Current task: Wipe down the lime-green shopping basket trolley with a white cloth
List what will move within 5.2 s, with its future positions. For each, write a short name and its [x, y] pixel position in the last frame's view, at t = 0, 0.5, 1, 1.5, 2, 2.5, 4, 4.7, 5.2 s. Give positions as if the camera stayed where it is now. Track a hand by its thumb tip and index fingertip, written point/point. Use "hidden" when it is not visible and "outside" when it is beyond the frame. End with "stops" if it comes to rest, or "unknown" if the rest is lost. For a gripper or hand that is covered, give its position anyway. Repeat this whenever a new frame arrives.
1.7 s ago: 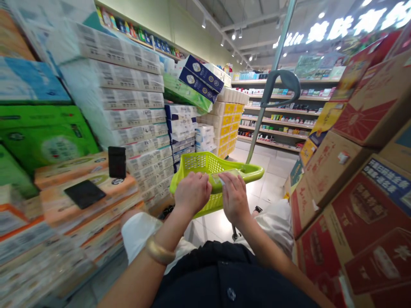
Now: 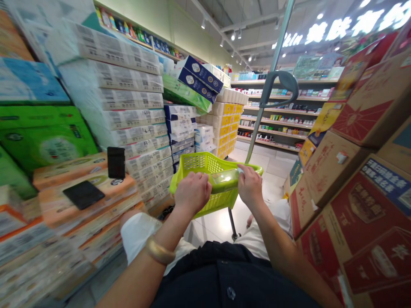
lime-green shopping basket trolley: [215, 178] [214, 178] [214, 178] [212, 170] [214, 175] [211, 179] [212, 171] stops
white cloth: [241, 170] [234, 167] [227, 169] [224, 171] [222, 173] [241, 174] [227, 179] stops
left hand: [207, 182]/[205, 185] [207, 182]/[206, 185] [207, 182]/[206, 185] [211, 183]/[208, 184] [212, 183]/[207, 187] [201, 181]/[196, 187] [216, 177]/[216, 173] stops
right hand: [241, 173]/[235, 166] [236, 169]/[229, 165] [228, 170]/[221, 166] [217, 177]/[208, 173] [225, 177]/[217, 171] [244, 176]/[237, 170] [229, 182]/[223, 177] stops

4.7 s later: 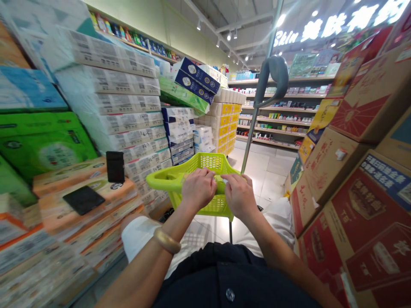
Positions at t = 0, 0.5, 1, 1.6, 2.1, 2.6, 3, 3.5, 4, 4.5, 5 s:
lime-green shopping basket trolley: [209, 171] [210, 171] [212, 172] [214, 175] [214, 174] [214, 173] [213, 172] [212, 175] [208, 183] [207, 184] [204, 175]
white cloth: [224, 181] [226, 181] [230, 182] [243, 178] [241, 178] [232, 180] [224, 183] [237, 185] [237, 184] [228, 190] [231, 174]
left hand: [214, 179]/[215, 175] [214, 179]/[215, 175] [213, 180]/[215, 176] [213, 179]/[214, 176] [213, 180]/[215, 176] [213, 180]/[215, 176] [213, 181]/[215, 177] [209, 181]/[213, 177] [197, 180]/[204, 179] [195, 178]/[197, 173] [222, 189]/[218, 199]
right hand: [229, 183]/[221, 178] [230, 183]/[221, 180] [235, 185]/[225, 180] [247, 181]/[238, 175] [245, 181]/[235, 175] [235, 183]/[227, 177] [228, 187]/[219, 181] [240, 188]/[230, 182] [241, 186]/[232, 182] [233, 193]/[225, 188] [235, 169]/[232, 160]

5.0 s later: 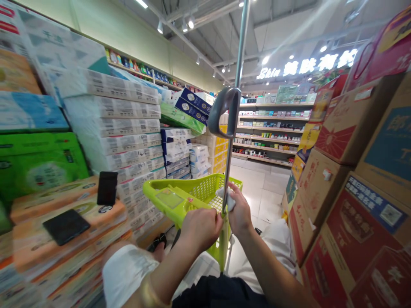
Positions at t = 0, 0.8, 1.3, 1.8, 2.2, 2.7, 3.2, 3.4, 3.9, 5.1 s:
white cloth: [227, 197] [226, 205] [226, 202] [227, 196] [232, 161] [228, 158] [225, 168] [226, 160] [224, 167] [232, 134]
right hand: [230, 192]/[227, 183] [223, 211]/[227, 191] [221, 208]/[226, 188] [221, 202]/[225, 183] [233, 154]/[228, 151] [228, 147]/[221, 149] [225, 156]/[220, 161] [228, 151]/[221, 153] [229, 165]/[223, 157] [227, 146]/[238, 122]

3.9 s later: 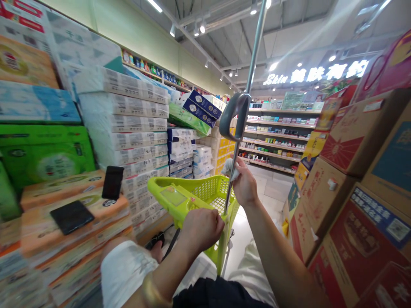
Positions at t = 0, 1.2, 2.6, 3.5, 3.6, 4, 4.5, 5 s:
lime-green shopping basket trolley: [202, 198] [202, 199] [208, 203] [218, 193] [219, 192] [226, 193] [231, 198] [225, 197]
white cloth: [230, 169] [242, 137] [217, 113] [246, 92] [246, 97] [249, 93] [241, 108] [233, 123]
left hand: [218, 216]/[214, 226] [216, 216]/[213, 226] [232, 146]/[234, 140] [229, 110]/[227, 95] [229, 112]/[226, 95] [237, 103]/[238, 90] [240, 105]/[243, 90] [244, 107]/[248, 88]
right hand: [236, 167]/[230, 160] [236, 148]/[248, 126] [221, 136]/[208, 110] [247, 107]/[242, 75] [246, 114]/[243, 83] [249, 111]/[248, 81] unknown

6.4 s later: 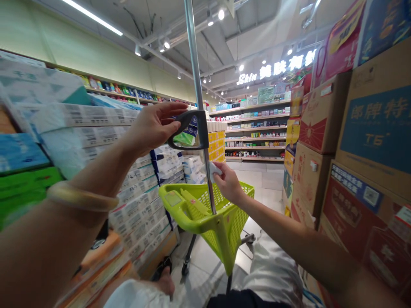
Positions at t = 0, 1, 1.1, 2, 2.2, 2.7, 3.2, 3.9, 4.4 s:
lime-green shopping basket trolley: [211, 212] [203, 216] [203, 215] [206, 218] [209, 219] [206, 221] [202, 218] stops
white cloth: [215, 170] [206, 219] [206, 218] [193, 191] [193, 194] [197, 213] [194, 222] hidden hidden
left hand: [184, 125]/[189, 107] [154, 127]/[156, 105] [154, 127]/[153, 104] [184, 181]/[181, 168] [188, 198]/[189, 186] [190, 213]/[189, 202] [197, 222]/[189, 223] [193, 230]/[190, 231] [194, 228]/[188, 228]
right hand: [214, 173]/[209, 164] [210, 225]/[200, 220] [210, 223]/[200, 217] [191, 194]/[186, 186] [193, 202]/[187, 194] [197, 219]/[192, 213] [199, 231]/[196, 224] [187, 240]/[179, 238] [194, 228]/[185, 213]

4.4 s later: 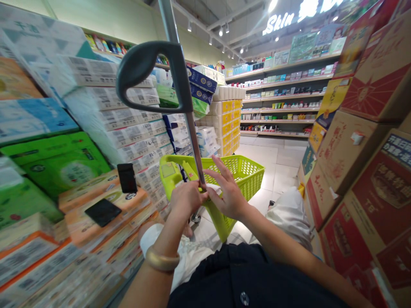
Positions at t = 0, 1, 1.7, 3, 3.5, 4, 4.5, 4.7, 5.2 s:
white cloth: hidden [214, 179] hidden hidden hidden hidden [206, 182] [213, 180] [215, 181]
left hand: [209, 191]/[203, 191] [205, 188]/[202, 182] [206, 187]/[203, 180] [207, 188]/[202, 182] [204, 189]/[199, 184] stops
right hand: [209, 191]/[201, 176] [216, 188]/[207, 177] [215, 188]/[204, 178] [217, 189]/[206, 180] [215, 191]/[204, 181] [210, 191]/[200, 181] [208, 186]/[200, 184] [214, 184]/[207, 183] [216, 185]/[208, 183]

